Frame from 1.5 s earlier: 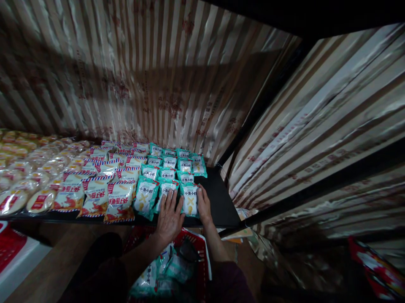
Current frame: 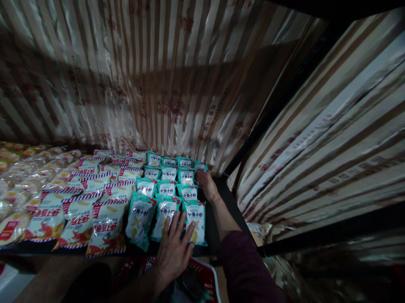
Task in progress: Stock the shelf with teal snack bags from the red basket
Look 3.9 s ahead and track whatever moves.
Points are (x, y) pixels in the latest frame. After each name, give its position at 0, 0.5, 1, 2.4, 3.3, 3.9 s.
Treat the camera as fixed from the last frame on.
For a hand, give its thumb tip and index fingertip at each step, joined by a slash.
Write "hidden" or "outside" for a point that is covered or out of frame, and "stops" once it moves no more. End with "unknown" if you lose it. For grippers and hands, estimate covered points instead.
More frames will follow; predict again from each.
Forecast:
left hand: (194, 243)/(196, 223) (192, 243)/(195, 222) (188, 258)/(191, 235) (135, 244)/(139, 223) (139, 247)/(139, 225) (138, 284)/(149, 260)
right hand: (209, 170)/(199, 169) (209, 168)/(199, 167) (236, 214)/(219, 202) (142, 247)/(142, 226) (142, 232)/(141, 216) (158, 277)/(153, 254)

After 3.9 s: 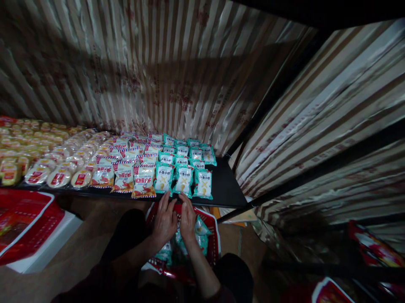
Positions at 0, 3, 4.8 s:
left hand: (171, 211)/(176, 200) (167, 245)/(172, 242) (199, 244)/(204, 238)
right hand: (186, 203)/(179, 196) (221, 236)/(221, 230) unknown

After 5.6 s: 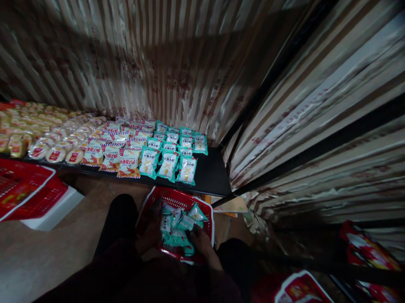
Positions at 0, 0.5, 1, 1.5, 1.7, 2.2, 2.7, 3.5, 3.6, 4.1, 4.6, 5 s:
teal snack bag: hidden (182, 225) (173, 228) (176, 223) (180, 223) (180, 227) (178, 220) (178, 218) (178, 217) (185, 215) (174, 217) (176, 219)
right hand: (192, 234)/(192, 226) (191, 237)/(191, 228) (177, 235)/(179, 230) (184, 226)/(187, 219) (189, 222)/(191, 218) (188, 217)/(190, 211) (181, 226)/(181, 221) (183, 227)/(183, 220) (183, 227)/(183, 219) (189, 226)/(191, 216) (188, 227)/(186, 220) (184, 229)/(184, 221)

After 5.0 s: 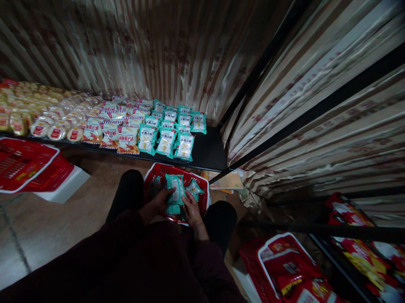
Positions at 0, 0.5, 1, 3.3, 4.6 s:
teal snack bag: (175, 189) (177, 189) (174, 188) (205, 169) (207, 136)
left hand: (178, 188)/(178, 187) (179, 190)/(179, 187) (177, 191)/(174, 186) (195, 175)/(196, 167) (206, 143)/(202, 138)

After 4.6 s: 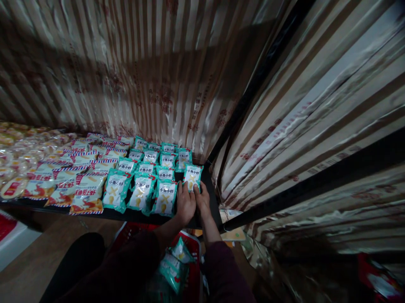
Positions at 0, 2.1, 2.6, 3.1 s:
teal snack bag: (192, 178) hidden (184, 166) (184, 166)

